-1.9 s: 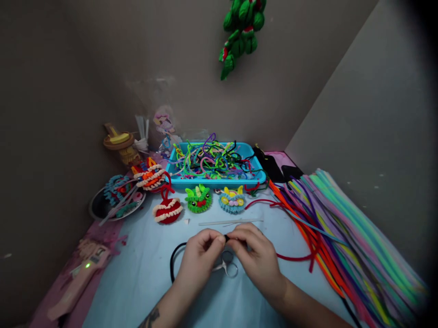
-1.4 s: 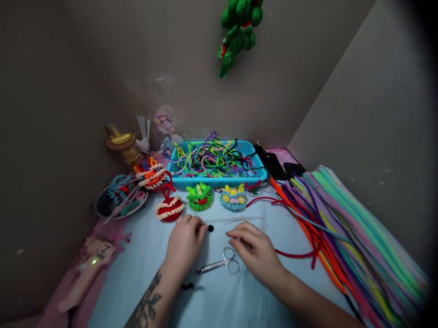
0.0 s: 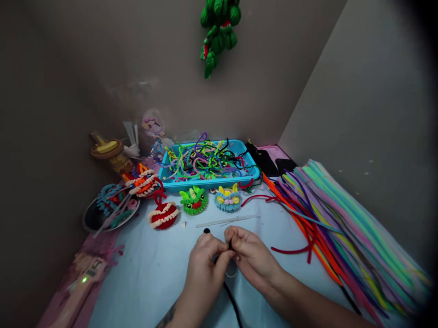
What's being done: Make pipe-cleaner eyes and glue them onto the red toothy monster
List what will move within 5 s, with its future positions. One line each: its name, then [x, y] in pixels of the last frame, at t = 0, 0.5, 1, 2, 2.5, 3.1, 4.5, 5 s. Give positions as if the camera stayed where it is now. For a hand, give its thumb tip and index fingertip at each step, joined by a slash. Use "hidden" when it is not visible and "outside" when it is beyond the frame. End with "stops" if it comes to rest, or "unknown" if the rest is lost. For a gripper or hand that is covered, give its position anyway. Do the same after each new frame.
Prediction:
black pipe cleaner: [228, 292] [199, 311] [201, 311] [207, 302] [208, 303] [216, 304] [218, 297] [209, 291]
left hand: [229, 250]/[229, 260] [219, 246]/[224, 248] [219, 248]/[224, 255] [220, 243]/[220, 246] [219, 245]/[221, 252] [225, 245]/[226, 253] [224, 242]/[226, 247] [220, 246]/[223, 251]
right hand: [230, 235]/[233, 243] [231, 238]/[225, 240] [231, 241]/[226, 246] [234, 234]/[226, 229] [236, 233]/[233, 239] [230, 235]/[228, 235] [230, 231]/[227, 232] [233, 236]/[226, 241]

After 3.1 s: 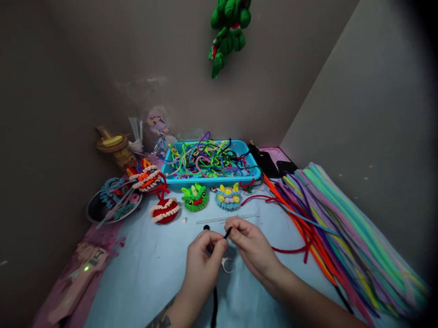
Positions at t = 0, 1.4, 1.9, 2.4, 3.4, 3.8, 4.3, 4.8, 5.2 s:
black pipe cleaner: [216, 293] [219, 286] [209, 281] [217, 286] [198, 269] [212, 289] [196, 265] [200, 272] [189, 289]
left hand: [225, 240]/[225, 248] [224, 238]/[225, 243] [220, 242]/[222, 247] [223, 240]/[225, 247] [227, 238]/[220, 247] [233, 239]/[227, 245] [225, 234]/[218, 245] [231, 241]/[223, 245] [216, 253]/[213, 259]
right hand: [230, 231]/[228, 231] [230, 227]/[227, 228] [232, 232]/[226, 237] [229, 230]/[233, 236] [228, 235]/[227, 237] [230, 231]/[233, 236] [232, 224]/[226, 222] [230, 228]/[234, 235] [228, 246]/[225, 271]

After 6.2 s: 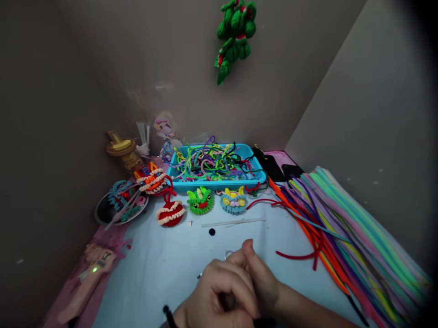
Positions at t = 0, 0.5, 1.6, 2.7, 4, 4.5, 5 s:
black pipe cleaner: [169, 316] [193, 266] [189, 267] [175, 254] [168, 255] [172, 265] [208, 274]
small metal scissors: [228, 254] [228, 254] [228, 254] [228, 254] [220, 267] [224, 260] [232, 259]
left hand: [255, 316]/outside [222, 242]/[218, 250] [219, 233]/[213, 240] [202, 225]/[198, 231] [194, 218]/[192, 222] [199, 225]/[192, 222] [202, 234]/[201, 236]
right hand: [250, 237]/[240, 286] [260, 238]/[260, 273] [247, 238]/[246, 231] [257, 263]/[260, 262] [237, 264]/[230, 265] [244, 259]/[235, 261] [240, 291]/[237, 281]

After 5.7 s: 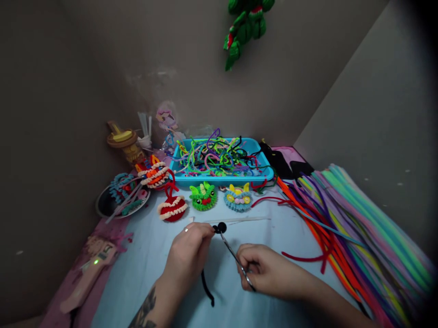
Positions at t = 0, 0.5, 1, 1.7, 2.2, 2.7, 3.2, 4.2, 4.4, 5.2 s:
black pipe cleaner: [205, 282] [200, 280] [191, 291] [202, 282] [203, 286] [200, 291] [190, 297] [196, 295] [200, 295] [191, 304]
small metal scissors: [235, 257] [237, 256] [236, 257] [239, 264] [239, 264] [240, 263] [239, 260] [239, 260] [244, 266] [243, 262]
left hand: [207, 234]/[213, 238] [205, 233]/[212, 239] [205, 233]/[210, 239] [205, 234]/[210, 239] [209, 238]/[215, 244] [209, 240]/[218, 248] [206, 238]/[214, 247] [213, 240]/[219, 248] [214, 242]/[220, 251] [211, 247]/[220, 259]
right hand: [243, 286]/[247, 280] [250, 276]/[254, 280] [247, 277]/[247, 283] [252, 299]/[239, 288] [248, 295]/[239, 286] [249, 296]/[241, 288] [248, 288]/[250, 286] [252, 290]/[239, 288] [262, 304]/[233, 276] [272, 295]/[255, 294]

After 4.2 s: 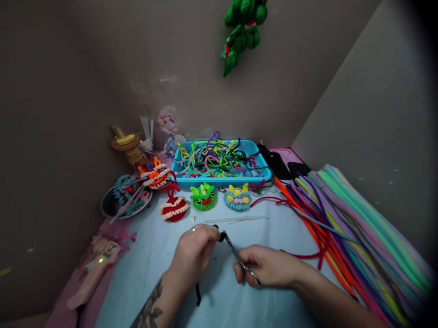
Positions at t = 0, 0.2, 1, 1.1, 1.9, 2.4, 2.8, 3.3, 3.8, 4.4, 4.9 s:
black pipe cleaner: [198, 289] [201, 289] [193, 296] [188, 299] [194, 299] [200, 301] [197, 295] [201, 298] [202, 289] [197, 276] [200, 274]
small metal scissors: [238, 258] [244, 264] [242, 259] [242, 260] [242, 261] [244, 263] [239, 262] [240, 261] [239, 259] [246, 264] [247, 258]
left hand: [213, 238]/[219, 245] [214, 239]/[220, 247] [212, 244]/[220, 255] [210, 242]/[218, 254] [216, 248]/[223, 260] [216, 250]/[223, 262] [213, 246]/[221, 258] [212, 246]/[221, 256] [213, 245]/[221, 256] [196, 230]/[197, 235] [203, 227]/[200, 229]
right hand: [252, 285]/[239, 284] [261, 299]/[233, 273] [268, 287]/[254, 288] [261, 284]/[253, 287] [278, 295]/[254, 297] [273, 308]/[236, 291] [263, 288]/[244, 291] [268, 287]/[238, 291] [256, 278]/[244, 288] [286, 306]/[233, 303] [265, 292]/[232, 284]

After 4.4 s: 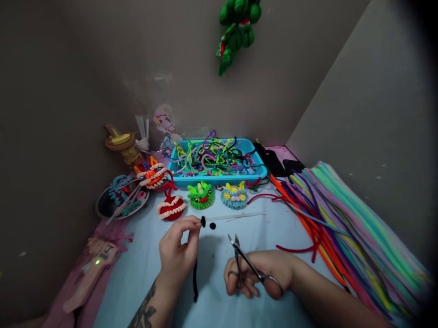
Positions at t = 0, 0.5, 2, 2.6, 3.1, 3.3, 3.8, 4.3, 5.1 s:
black pipe cleaner: [195, 273] [198, 271] [198, 286] [212, 279] [207, 280] [203, 277] [211, 285] [200, 254] [277, 208]
black pipe-cleaner coil: hidden hidden hidden hidden hidden hidden hidden [260, 208] [239, 225]
small metal scissors: [243, 259] [243, 254] [252, 221] stops
left hand: [194, 228]/[194, 233] [200, 225]/[198, 227] [213, 232]/[216, 234] [219, 237]/[222, 242] [219, 240]/[221, 245] [224, 242]/[224, 249] [219, 242]/[222, 248] [212, 218]/[210, 225] [239, 226]/[235, 222]
right hand: [281, 297]/[231, 297] [261, 285]/[230, 279] [227, 232]/[229, 237] [230, 234]/[228, 243] [228, 237]/[227, 242] [228, 243]/[231, 243] [230, 238]/[227, 247] [261, 208]/[262, 209] [240, 228]/[242, 230]

